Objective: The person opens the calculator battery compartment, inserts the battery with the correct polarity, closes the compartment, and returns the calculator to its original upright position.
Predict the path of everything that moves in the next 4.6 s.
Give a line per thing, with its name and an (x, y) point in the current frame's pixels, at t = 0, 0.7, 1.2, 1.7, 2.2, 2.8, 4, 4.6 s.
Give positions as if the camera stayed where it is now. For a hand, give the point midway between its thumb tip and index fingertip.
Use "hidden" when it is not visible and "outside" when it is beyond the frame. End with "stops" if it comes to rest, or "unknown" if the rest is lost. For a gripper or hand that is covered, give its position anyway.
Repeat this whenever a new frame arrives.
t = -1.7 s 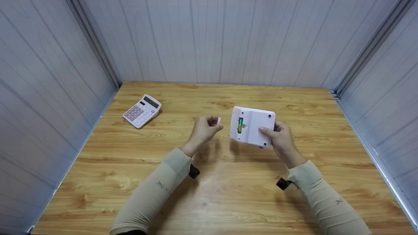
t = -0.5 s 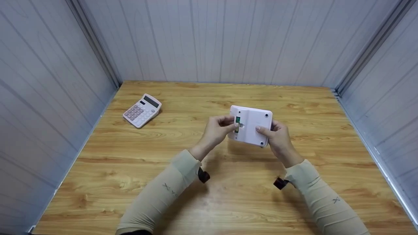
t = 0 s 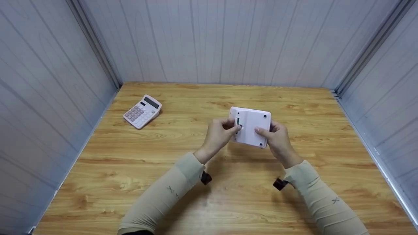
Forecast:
pale pink calculator: (250, 127) (250, 127) (247, 128) (247, 128) (246, 126) (237, 127) (232, 128) (230, 131)
left hand: (238, 125) (233, 120) (232, 122) (232, 122) (232, 122) (225, 118) (216, 116) (215, 116)
right hand: (254, 123) (254, 124) (253, 125) (252, 125) (249, 126) (240, 132) (240, 137) (245, 127)

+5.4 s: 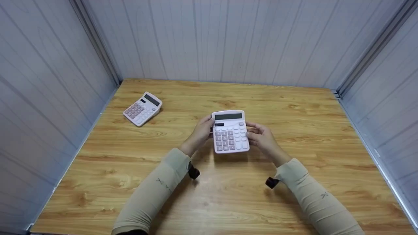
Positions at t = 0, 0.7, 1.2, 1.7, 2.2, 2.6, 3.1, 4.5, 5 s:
pale pink calculator: (231, 132) (231, 128) (233, 122) (233, 119) (230, 119) (230, 119) (229, 121) stops
left hand: (216, 116) (215, 113) (215, 116) (215, 116) (214, 116) (213, 117) (213, 118) (206, 115) (192, 112)
right hand: (243, 127) (244, 124) (246, 119) (246, 117) (242, 117) (241, 119) (241, 121) (242, 119) (238, 117)

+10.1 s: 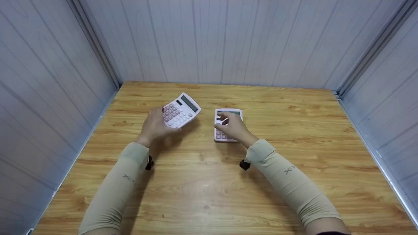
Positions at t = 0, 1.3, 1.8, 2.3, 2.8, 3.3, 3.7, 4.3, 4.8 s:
pale pink calculator: (180, 112) (211, 120) (219, 124) (223, 128) (227, 130) (229, 130) (230, 130) (228, 126) (227, 123)
left hand: (170, 117) (200, 125) (205, 129) (208, 132) (208, 131) (208, 131) (208, 131) (207, 129) (207, 128)
right hand: (214, 119) (224, 118) (233, 120) (238, 122) (241, 123) (244, 120) stops

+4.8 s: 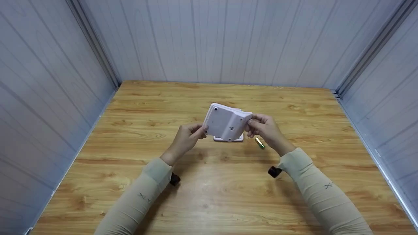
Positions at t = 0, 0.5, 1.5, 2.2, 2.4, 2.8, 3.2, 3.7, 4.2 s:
small pale pink battery cover: (236, 129) (237, 126) (240, 121) (242, 123) (242, 124) (240, 124) (238, 123) stops
left hand: (206, 127) (208, 127) (212, 129) (211, 124) (213, 122) (225, 124) (233, 127) stops
right hand: (244, 120) (245, 117) (244, 111) (246, 113) (246, 114) (246, 114) (245, 114) stops

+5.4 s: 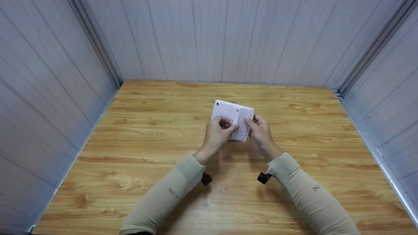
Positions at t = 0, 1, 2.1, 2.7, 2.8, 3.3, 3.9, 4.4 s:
pale pink calculator: (233, 120) (232, 121) (237, 122) (238, 123) stops
small pale pink battery cover: (235, 121) (231, 123) (211, 119) (197, 125) (197, 127) (196, 135) (193, 136) (193, 137)
left hand: (232, 124) (231, 122) (208, 120) (195, 125) (195, 127) (193, 132) (192, 134) (188, 132)
right hand: (244, 114) (244, 114) (249, 114) (250, 115) stops

